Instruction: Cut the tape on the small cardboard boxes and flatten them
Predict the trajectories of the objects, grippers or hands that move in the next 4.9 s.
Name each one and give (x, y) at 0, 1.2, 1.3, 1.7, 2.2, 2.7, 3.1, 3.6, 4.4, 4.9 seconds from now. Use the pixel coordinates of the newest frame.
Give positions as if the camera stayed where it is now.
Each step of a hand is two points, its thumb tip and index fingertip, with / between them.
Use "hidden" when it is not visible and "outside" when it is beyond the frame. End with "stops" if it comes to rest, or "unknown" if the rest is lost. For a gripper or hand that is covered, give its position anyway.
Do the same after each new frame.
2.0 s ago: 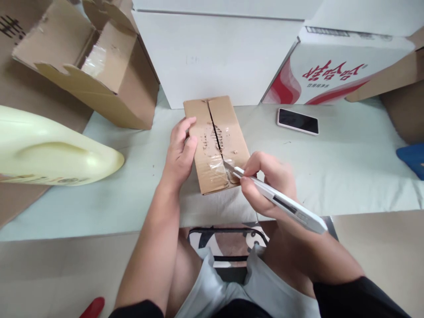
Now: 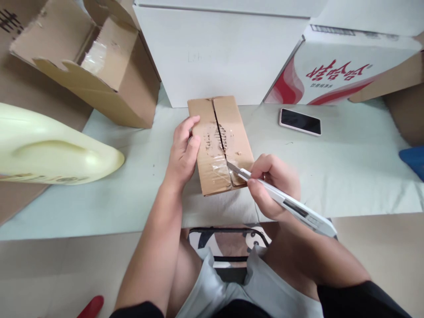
white utility knife: (284, 200) (277, 203) (276, 203) (275, 203) (275, 204) (275, 204) (275, 205) (275, 205) (281, 206) (294, 213)
right hand: (250, 182)/(257, 185) (248, 184)/(255, 187) (246, 184)/(254, 188) (245, 184)/(252, 189) (246, 185)/(253, 189) (246, 185)/(252, 188) (245, 185)/(252, 190) (246, 186)/(253, 190) (250, 189)/(259, 192) (257, 199)/(269, 203)

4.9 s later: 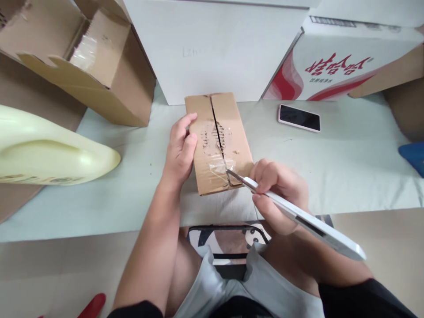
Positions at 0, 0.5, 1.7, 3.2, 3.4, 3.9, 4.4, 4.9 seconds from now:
small taped cardboard box: (218, 142) (220, 142) (201, 125) (219, 119) (220, 126) stops
white utility knife: (291, 211) (308, 222) (281, 161) stops
left hand: (194, 136)/(195, 116) (200, 139)/(197, 115) (172, 124)/(165, 117) (197, 143)/(181, 121) (185, 131)/(171, 120) (203, 147)/(201, 139) (197, 146)/(195, 140) (193, 144)/(190, 139)
right hand: (254, 198)/(266, 202) (260, 200)/(275, 210) (246, 174)/(238, 169) (249, 155)/(251, 135) (248, 154)/(251, 136) (245, 154)/(250, 139) (246, 153)/(249, 140) (246, 152)/(250, 143)

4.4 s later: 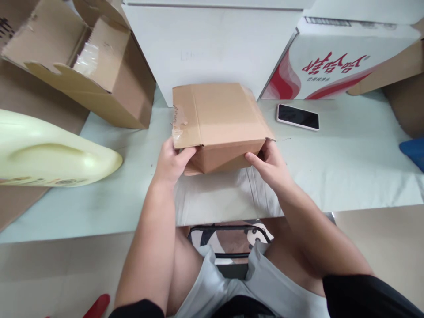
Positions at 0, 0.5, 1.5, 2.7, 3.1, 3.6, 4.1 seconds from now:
right hand: (244, 153)/(248, 140) (245, 152)/(249, 143) (244, 153)/(248, 144) (244, 154)/(248, 147) (244, 155)/(247, 147) (242, 155)/(243, 152) (240, 158)/(240, 153)

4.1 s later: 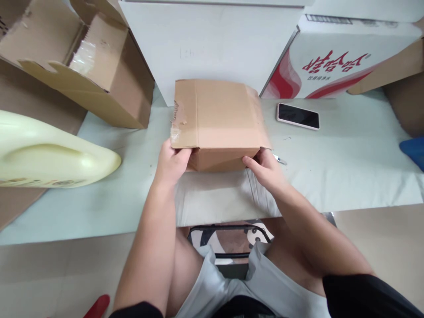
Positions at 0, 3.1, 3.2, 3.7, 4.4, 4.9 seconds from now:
small taped cardboard box: (219, 124) (199, 109) (207, 102) hidden outside (397, 65)
left hand: (193, 145)/(187, 145) (144, 127)/(144, 132) (148, 123)/(145, 130) (145, 123)/(155, 117) (157, 126)/(157, 127) (139, 124)/(146, 124)
right hand: (240, 157)/(240, 153) (280, 145)/(272, 150) (271, 154)/(265, 161) (342, 150)/(331, 173) outside (364, 119)/(375, 114)

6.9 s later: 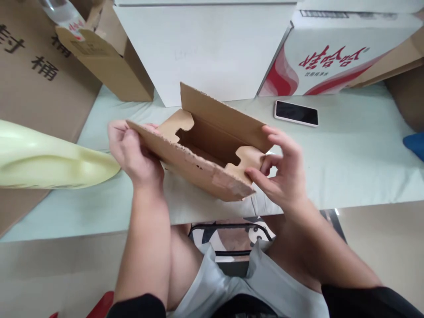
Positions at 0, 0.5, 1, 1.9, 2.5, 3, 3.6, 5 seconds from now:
white utility knife: (253, 147) (253, 147) (253, 147) (253, 147) (260, 143) (324, 140) (309, 173) (313, 193)
small cardboard box with notched flaps: (202, 148) (204, 161) (193, 97) (213, 134) (212, 134) (221, 143) stops
left hand: (133, 127)/(136, 134) (163, 138)/(170, 130) (142, 122)/(161, 136) (198, 154)/(198, 130) (197, 150)/(199, 130) (209, 167)/(211, 140) stops
right hand: (247, 168)/(264, 135) (253, 183)/(240, 164) (261, 179)/(241, 141) (238, 174)/(227, 161) (266, 148)/(262, 146) (292, 149)/(301, 134) (252, 171)/(254, 160) (258, 187)/(257, 170)

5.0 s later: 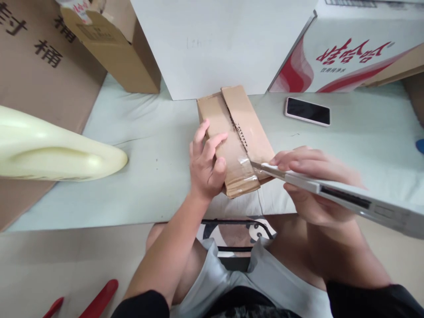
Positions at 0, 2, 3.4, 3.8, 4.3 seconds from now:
white utility knife: (344, 196) (271, 142) hidden hidden hidden
small cardboard box with notched flaps: (235, 140) (223, 128) (231, 125) (234, 120) (233, 125)
left hand: (224, 162)/(225, 137) (197, 135)/(204, 138) (216, 148)/(199, 131) (210, 141)/(201, 141) (196, 144)/(195, 155)
right hand: (277, 186)/(283, 169) (257, 161)/(264, 132) (279, 140)/(284, 135) (277, 143)/(279, 138) (289, 138)/(282, 143)

